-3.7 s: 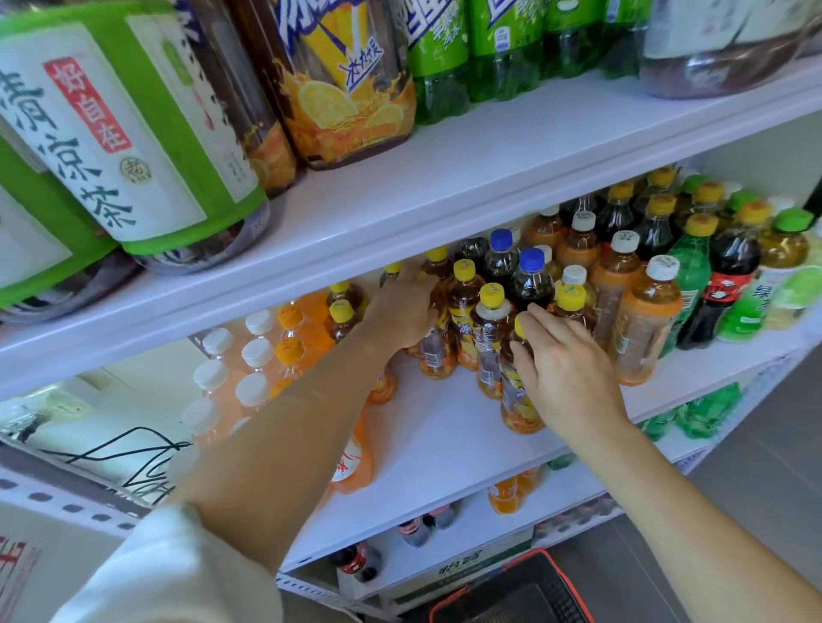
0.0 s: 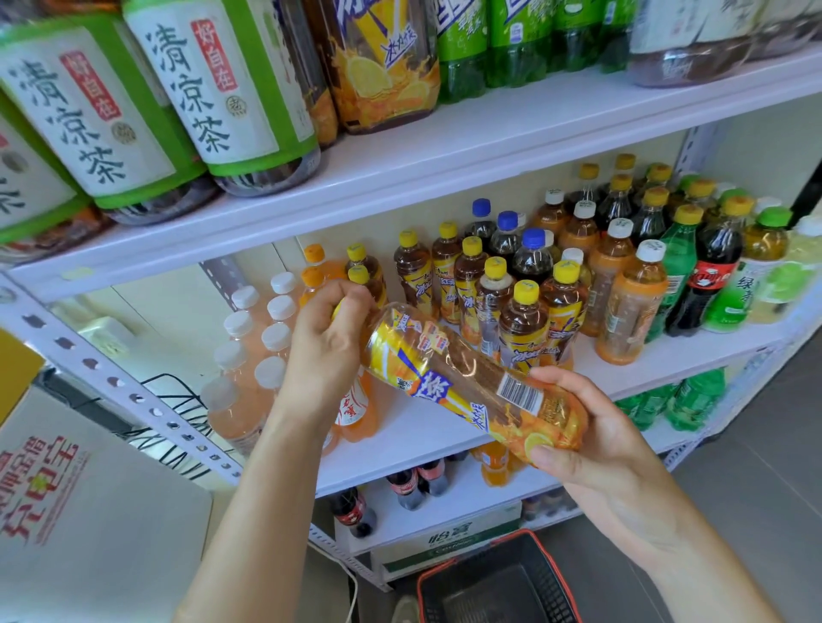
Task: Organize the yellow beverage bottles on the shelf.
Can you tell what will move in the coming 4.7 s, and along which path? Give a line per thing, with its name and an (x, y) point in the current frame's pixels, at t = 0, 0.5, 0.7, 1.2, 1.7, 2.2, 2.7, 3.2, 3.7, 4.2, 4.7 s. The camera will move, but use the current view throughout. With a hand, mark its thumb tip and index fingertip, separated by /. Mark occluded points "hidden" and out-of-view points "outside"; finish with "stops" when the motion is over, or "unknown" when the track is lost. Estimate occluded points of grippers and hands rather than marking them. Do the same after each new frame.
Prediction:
yellow-capped iced tea bottle: (465, 383) (445, 391) (450, 388) (459, 368) (463, 364) (446, 269) (396, 313) (386, 312) stops
yellow-capped iced tea bottle: (416, 279) (416, 279) (416, 279) (416, 279) (416, 279) (416, 279) (416, 279) (422, 287) (420, 298) (463, 372) (471, 399)
left hand: (361, 286)/(375, 309) (339, 276)/(357, 294) (357, 290)/(362, 320) (381, 284)/(390, 302) (386, 311)/(385, 330) (416, 296)/(410, 285) (381, 305)/(371, 293) (413, 275)/(412, 235) (435, 280)/(418, 259) (392, 285)/(399, 303) (350, 318)/(372, 336)
right hand: (534, 459)/(524, 376) (534, 448)/(503, 397) (507, 489)/(507, 398) (495, 452)/(476, 419) (472, 454)/(491, 408) (482, 393)/(480, 356) (511, 340)/(521, 291) (504, 326)/(519, 279) (509, 323)/(513, 295) (514, 449)/(510, 380) (585, 391)/(509, 415)

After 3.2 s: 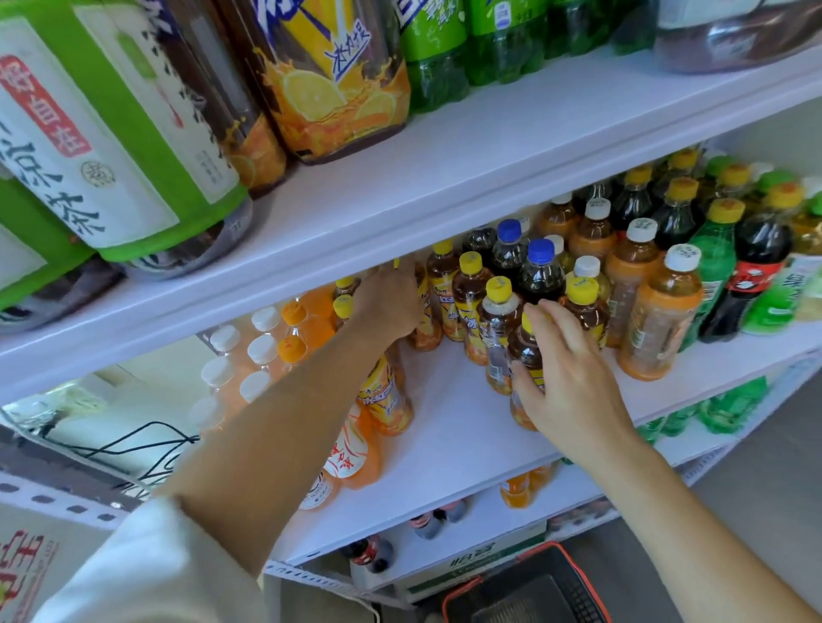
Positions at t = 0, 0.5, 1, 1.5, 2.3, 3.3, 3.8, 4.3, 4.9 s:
yellow-capped iced tea bottle: (420, 312) (418, 324) (469, 440) (479, 502) (446, 503) (424, 479) (419, 479) (416, 460) (415, 475)
left hand: (408, 300)/(404, 255) (434, 304)/(413, 280) (373, 347)/(384, 366) (311, 422)/(346, 432) (266, 432)/(311, 423) (271, 372)/(294, 417) (253, 401)/(290, 399) (269, 374)/(290, 409) (337, 390)/(335, 386)
right hand: (515, 364)/(529, 307) (520, 368)/(524, 331) (538, 540)/(526, 436) (629, 493)/(529, 501) (620, 493)/(531, 506) (547, 558)/(522, 439) (568, 478)/(519, 523) (510, 509)/(490, 467) (514, 497)/(467, 518)

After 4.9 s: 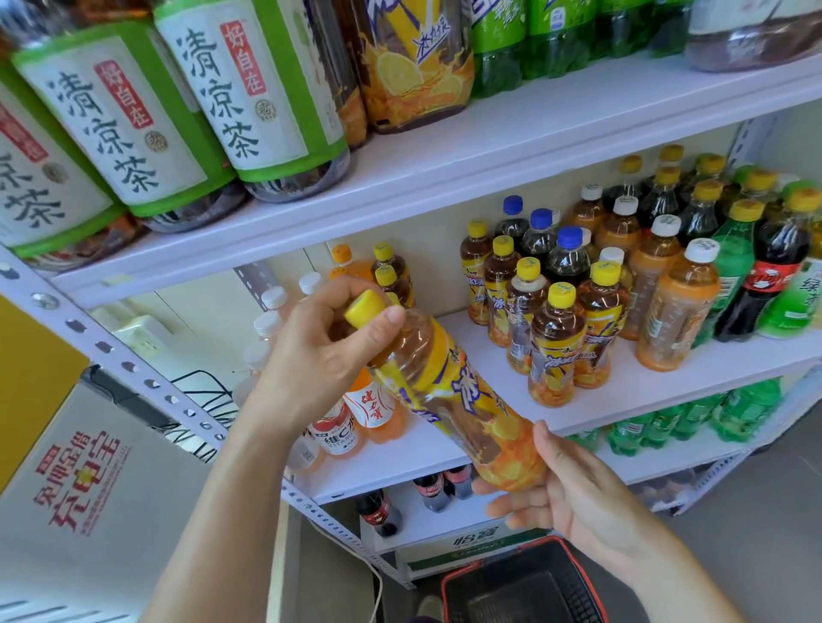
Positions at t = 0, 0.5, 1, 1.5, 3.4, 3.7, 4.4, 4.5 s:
yellow-capped iced tea bottle: (450, 396) (432, 383) (413, 383) (419, 385) (433, 411) stops
yellow-capped iced tea bottle: (556, 347) (556, 347) (556, 347) (556, 347) (531, 380) (532, 382) (525, 353) (525, 358)
left hand: (400, 304)/(392, 311) (434, 329)/(421, 320) (417, 350)/(411, 325) (406, 342)/(406, 328) (413, 294)/(420, 316) (411, 294)/(426, 341) (405, 323)/(403, 336) (407, 334)/(407, 340)
right hand: (532, 424)/(487, 447) (462, 420)/(456, 399) (412, 430)/(422, 386) (503, 394)/(492, 369) outside (683, 387)/(656, 347) (642, 393)/(636, 298) (659, 369)/(634, 302)

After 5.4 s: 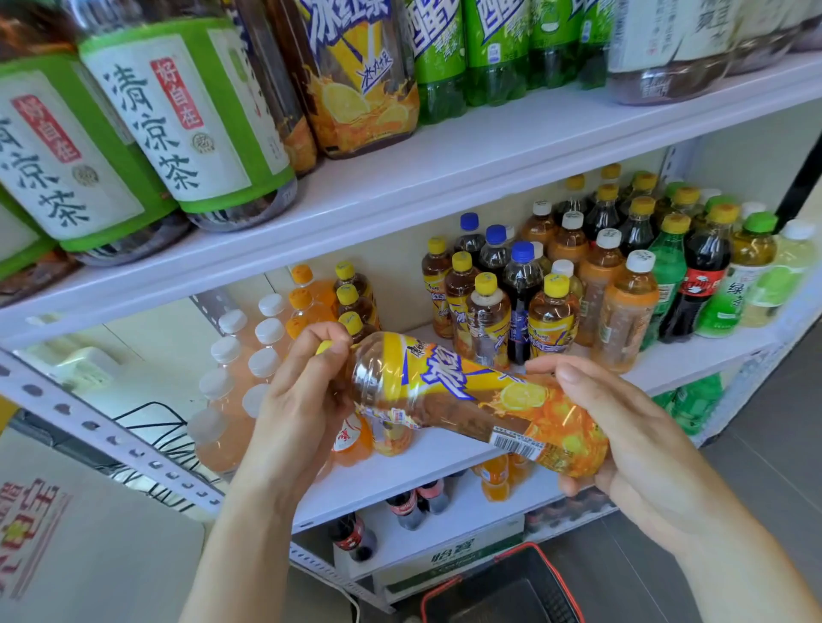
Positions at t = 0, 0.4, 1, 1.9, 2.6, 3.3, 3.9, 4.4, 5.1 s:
yellow-capped iced tea bottle: (469, 401) (487, 393) (511, 377) (523, 379) (470, 384) (416, 325) (402, 312) (401, 306) (398, 299)
foamy yellow-capped iced tea bottle: (488, 322) (488, 322) (488, 322) (488, 322) (488, 322) (488, 322) (488, 322) (485, 318) (508, 342)
left hand: (346, 341)/(347, 351) (366, 344)/(373, 377) (390, 364)/(407, 367) (440, 431)/(433, 394) (438, 355)/(417, 340) (416, 280)/(393, 278) (389, 281)/(388, 272) (383, 290)/(388, 262) (512, 396)/(491, 319)
right hand: (557, 372)/(520, 381) (563, 402)/(552, 330) (596, 390)/(587, 320) (604, 331)/(604, 294) (532, 394)/(525, 420) (493, 349)/(497, 315) (471, 324)/(480, 273) (468, 324)/(483, 283) (508, 320)/(521, 271)

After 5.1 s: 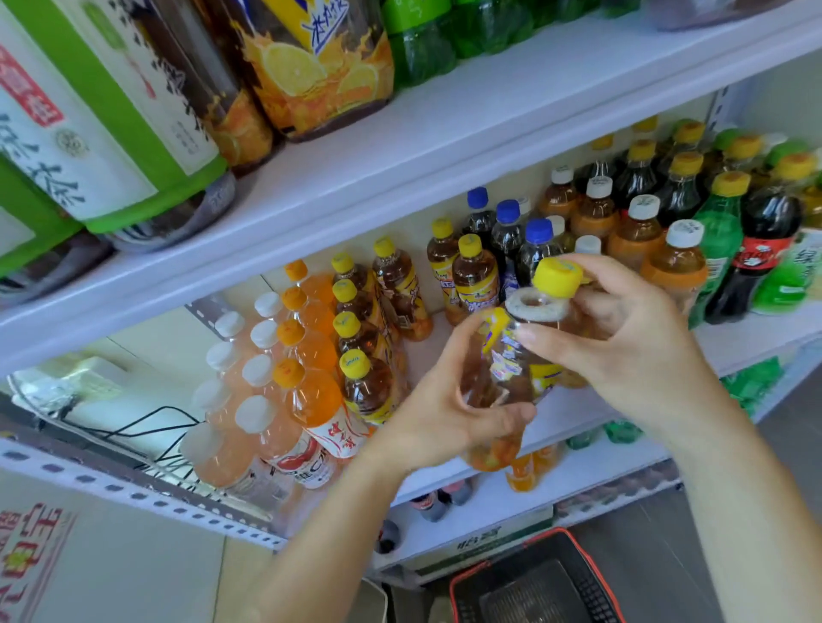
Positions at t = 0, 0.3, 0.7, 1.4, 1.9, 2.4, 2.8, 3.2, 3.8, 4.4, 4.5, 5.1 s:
foamy yellow-capped iced tea bottle: (516, 366) (534, 424) (557, 432) (609, 544) outside outside outside outside (569, 606) stops
left hand: (528, 415)/(502, 321) (573, 437)/(543, 387) (594, 479)/(554, 382) (535, 449)/(525, 398) (489, 527)/(524, 539) outside outside outside outside (483, 528)/(505, 527) (483, 488)/(511, 476) (593, 304)/(580, 251)
right hand: (517, 335)/(533, 269) (593, 373)/(561, 322) (590, 416)/(552, 375) (630, 471)/(573, 421) outside (698, 594)/(695, 606) outside outside outside (626, 551)/(611, 528) (621, 503)/(614, 470) (571, 338)/(587, 282)

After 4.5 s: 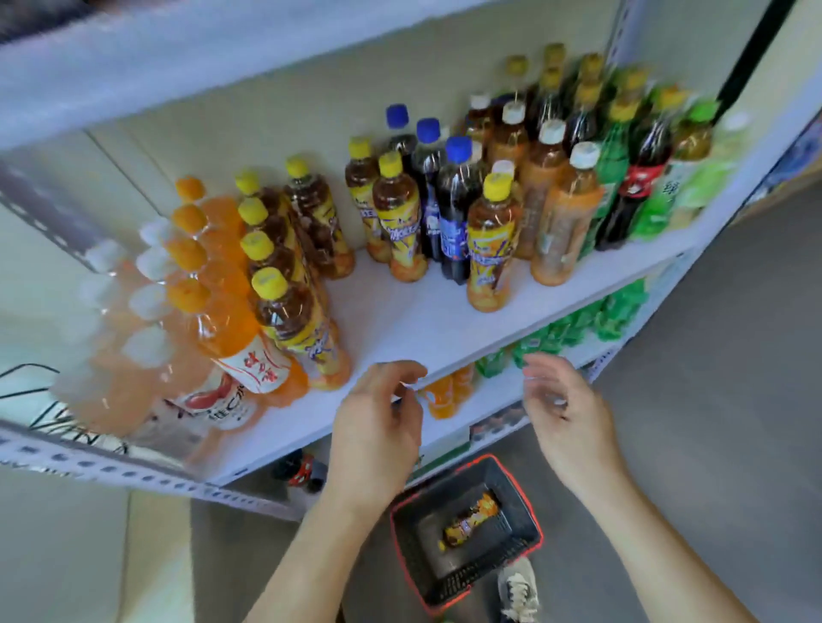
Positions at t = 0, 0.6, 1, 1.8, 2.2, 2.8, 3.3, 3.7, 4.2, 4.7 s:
yellow-capped iced tea bottle: (492, 243) (508, 234) (487, 272) (486, 248) (498, 249) (464, 249) (455, 262) (427, 279) (386, 258) (333, 242)
left hand: (406, 391)/(432, 372) (504, 216)/(494, 166) (493, 222)/(456, 227) (355, 167)/(374, 215) (387, 176)/(382, 185) (337, 169)/(347, 199) (344, 170)/(342, 186) (367, 196)/(346, 209) (365, 218)/(352, 200) (316, 207)/(300, 185)
right hand: (525, 392)/(520, 362) (485, 255)/(500, 202) (475, 320)/(472, 268) (568, 300)/(531, 264) (598, 236)/(546, 315) (555, 302)/(530, 255) (537, 275)/(498, 341) (489, 334)/(471, 317) (433, 339)/(430, 308) (402, 237)/(404, 179)

